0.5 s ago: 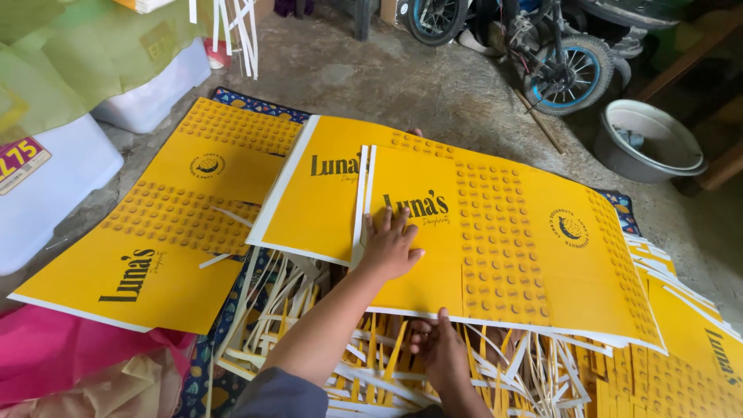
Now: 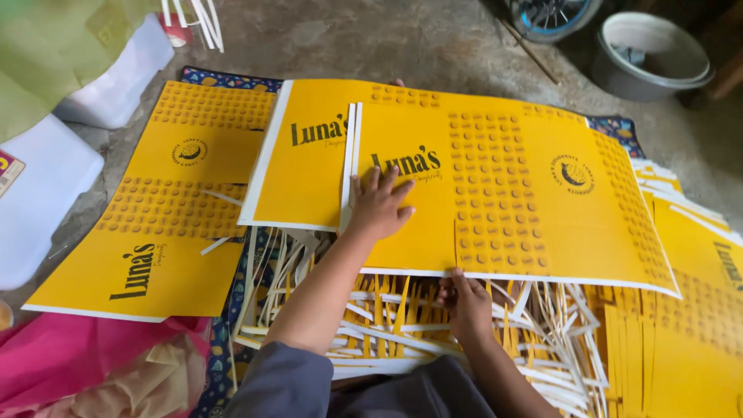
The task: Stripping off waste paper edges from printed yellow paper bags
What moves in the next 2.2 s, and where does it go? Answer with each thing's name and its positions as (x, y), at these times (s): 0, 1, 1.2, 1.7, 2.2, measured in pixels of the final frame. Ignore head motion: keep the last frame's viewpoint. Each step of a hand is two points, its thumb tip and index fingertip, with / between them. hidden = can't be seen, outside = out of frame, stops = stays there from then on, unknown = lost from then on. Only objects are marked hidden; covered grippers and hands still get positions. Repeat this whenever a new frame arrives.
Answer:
yellow printed Luna's paper bag sheet: (505, 192) (500, 208) (472, 203) (450, 206) (454, 203)
long white paper edge strip: (499, 276) (491, 291) (471, 289) (446, 297) (452, 309)
left hand: (415, 206)/(413, 179) (376, 200)/(379, 183) (344, 195)/(343, 185) (453, 226)/(444, 197) (453, 226)/(445, 195)
right hand: (458, 270)/(448, 278) (508, 280)/(503, 291) (484, 279)/(483, 291) (449, 285)/(439, 301) (443, 302)/(439, 317)

